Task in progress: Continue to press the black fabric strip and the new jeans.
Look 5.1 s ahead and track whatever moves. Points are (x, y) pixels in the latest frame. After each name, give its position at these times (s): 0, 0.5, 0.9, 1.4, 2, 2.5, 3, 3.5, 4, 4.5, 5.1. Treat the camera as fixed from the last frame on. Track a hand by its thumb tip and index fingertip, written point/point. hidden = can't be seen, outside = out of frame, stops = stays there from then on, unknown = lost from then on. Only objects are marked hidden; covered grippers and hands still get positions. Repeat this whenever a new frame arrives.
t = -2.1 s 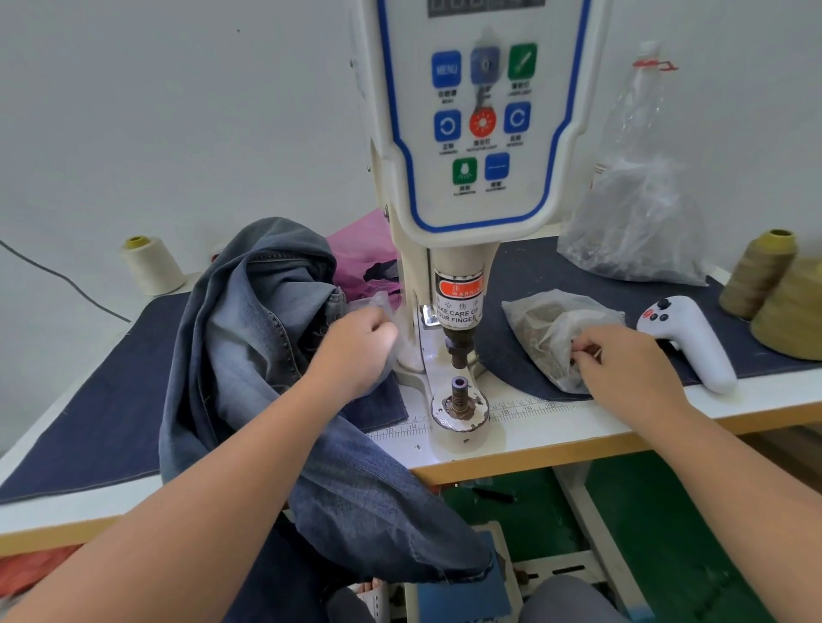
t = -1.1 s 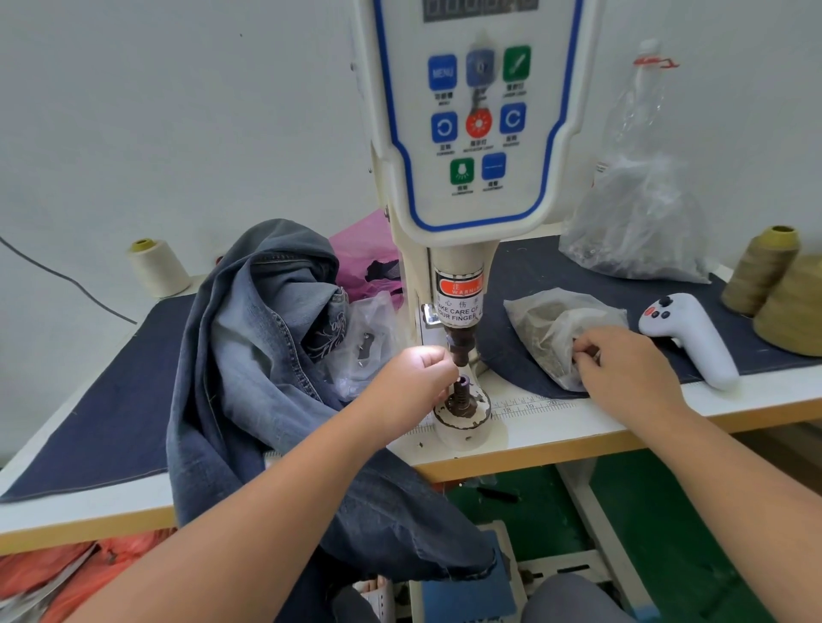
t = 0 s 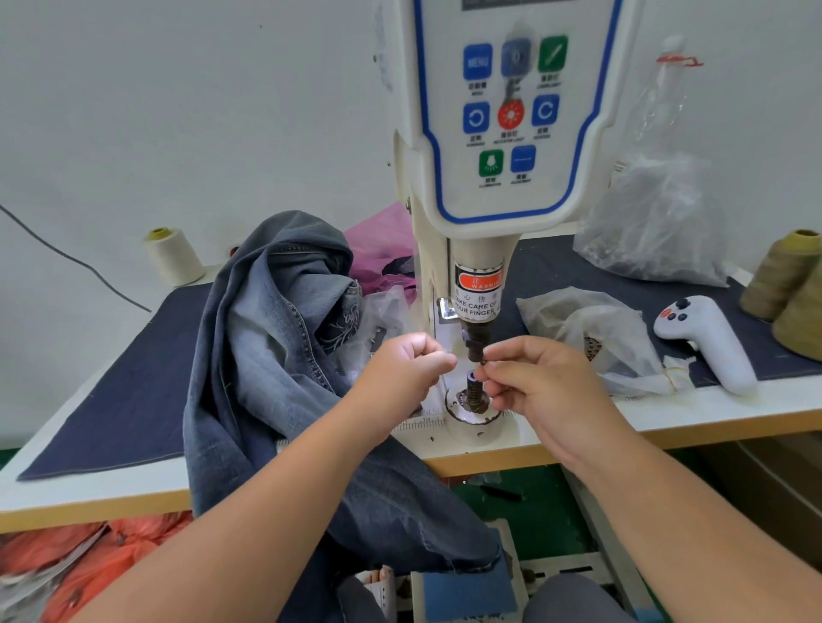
blue jeans with black fabric strip: (295, 383) (295, 383) (295, 383) (287, 411) (287, 409) (289, 407) (289, 409) (329, 422) (331, 430) (322, 446) (320, 432)
left hand: (451, 358)/(440, 369) (439, 376)/(425, 387) (415, 461)/(416, 445) (404, 442)/(395, 442) (408, 438)/(400, 439) (410, 438)/(402, 439) (409, 436)/(401, 438) (363, 335)/(356, 340) (349, 338)/(339, 339) (277, 398)/(212, 340) (282, 281)/(292, 290)
right hand: (485, 370)/(477, 359) (479, 368)/(483, 343) (487, 382)/(488, 351) (484, 403)/(482, 358) (476, 377)/(479, 357) (466, 373)/(481, 356) (478, 374)/(488, 345) (497, 428)/(486, 431) (507, 469)/(526, 471) (496, 480)/(498, 489) (342, 552)/(357, 553)

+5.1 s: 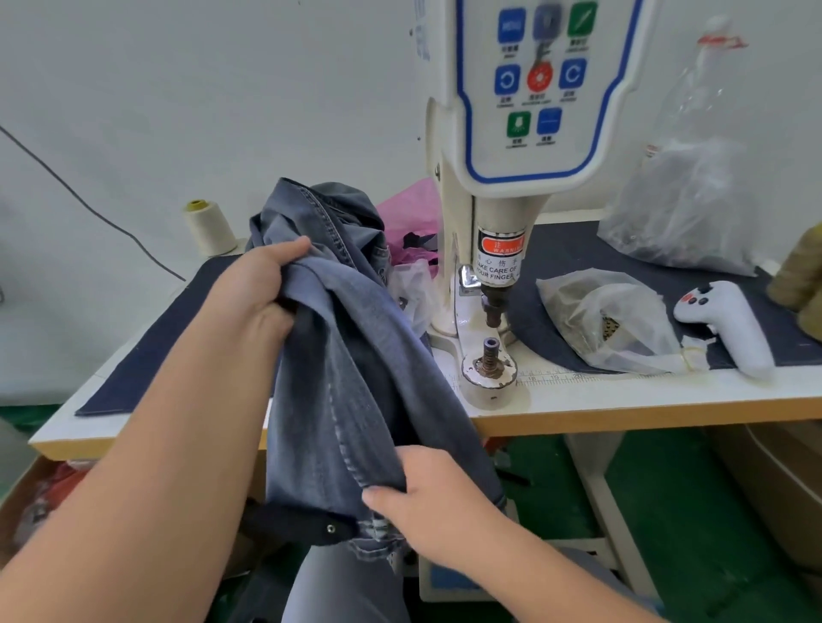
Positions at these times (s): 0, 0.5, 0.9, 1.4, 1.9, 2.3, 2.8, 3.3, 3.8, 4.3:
blue jeans with black fabric strip: (349, 372) (374, 410) (377, 400) (375, 396) (376, 399) (368, 416) (373, 420) (374, 400) (375, 379) (378, 371)
left hand: (315, 246)/(325, 253) (503, 383)/(492, 345) (454, 334)/(413, 345) (435, 328)/(416, 348) (440, 338)/(424, 321) (470, 370)/(482, 358) (464, 361)/(463, 358) (450, 335)/(445, 335) (445, 316)/(444, 313) (471, 322)/(466, 325)
right hand: (362, 490)/(375, 493) (482, 361)/(460, 362) (518, 365)/(516, 377) (470, 422)/(481, 399) (482, 410)/(473, 414) (472, 403)/(460, 398) (469, 430)/(482, 391) (450, 450)/(446, 449) (490, 393)/(454, 402) (492, 386)/(491, 368)

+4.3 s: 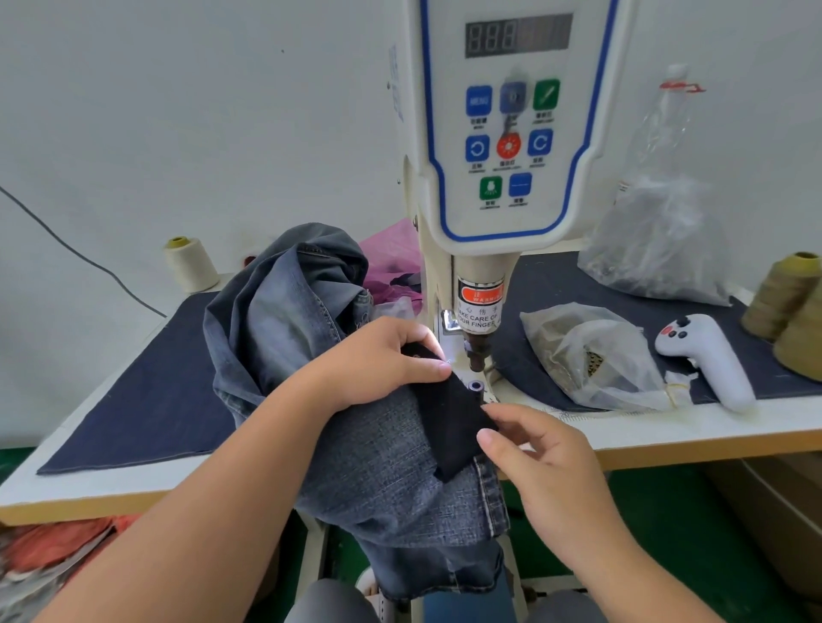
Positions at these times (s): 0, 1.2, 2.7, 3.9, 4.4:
blue jeans with black fabric strip: (360, 421) (362, 416) (368, 406) stops
left hand: (454, 366)/(449, 370) (451, 347)/(446, 350) (451, 352)/(453, 345) (448, 351)/(450, 347) (451, 366)/(454, 360)
right hand: (477, 433)/(475, 416) (462, 455)/(487, 423) (495, 402)/(491, 426) (483, 410)/(489, 434) (477, 446)/(490, 474)

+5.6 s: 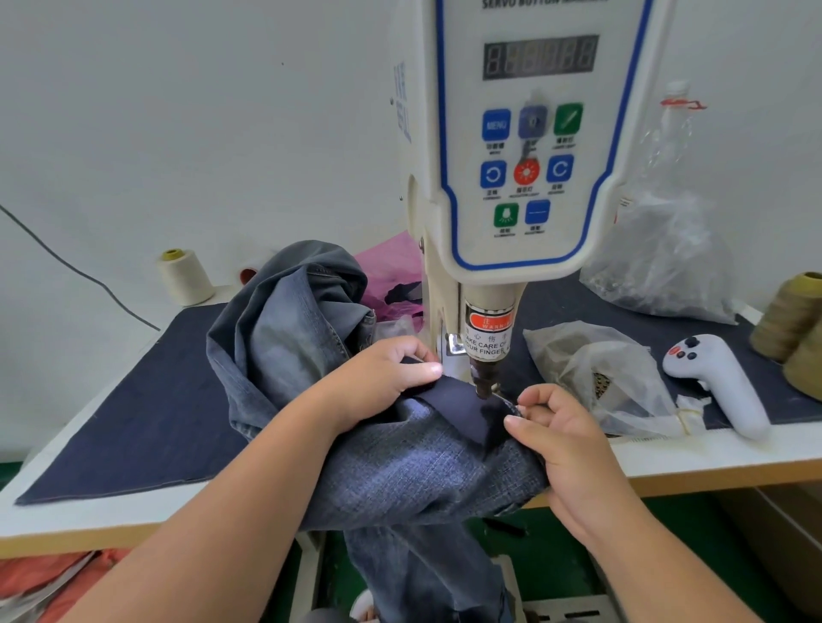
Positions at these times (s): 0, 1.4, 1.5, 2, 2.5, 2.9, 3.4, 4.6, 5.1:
left hand: (446, 370)/(446, 373) (429, 398)/(435, 397) (432, 400)/(437, 397) (432, 394)/(437, 392) (431, 395)/(435, 394) (427, 394)/(431, 392) stops
right hand: (497, 421)/(508, 404) (507, 430)/(520, 414) (508, 427)/(520, 414) (513, 423)/(531, 415) (512, 426)/(532, 420) (514, 431)/(531, 421) (511, 430)/(530, 420) stops

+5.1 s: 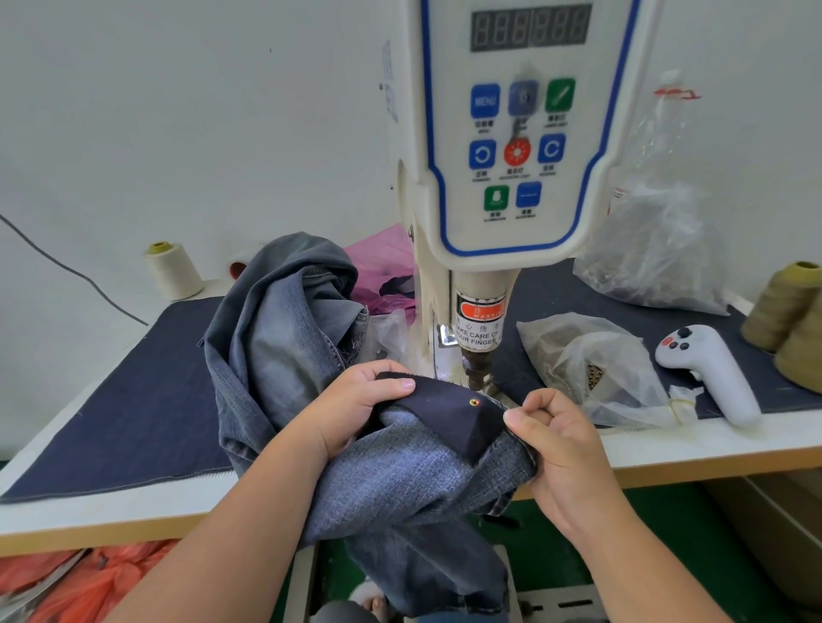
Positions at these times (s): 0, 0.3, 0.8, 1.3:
blue jeans with black fabric strip: (366, 439) (366, 442) (333, 456) (313, 454)
small brass eyelet: (474, 402) (474, 406) (442, 561) hidden
left hand: (418, 387)/(419, 385) (417, 375)/(416, 382) (377, 356)/(344, 330) (332, 413)/(294, 335)
right hand: (500, 418)/(521, 412) (500, 421)/(519, 422) (456, 592)/(457, 592) (381, 563)/(414, 511)

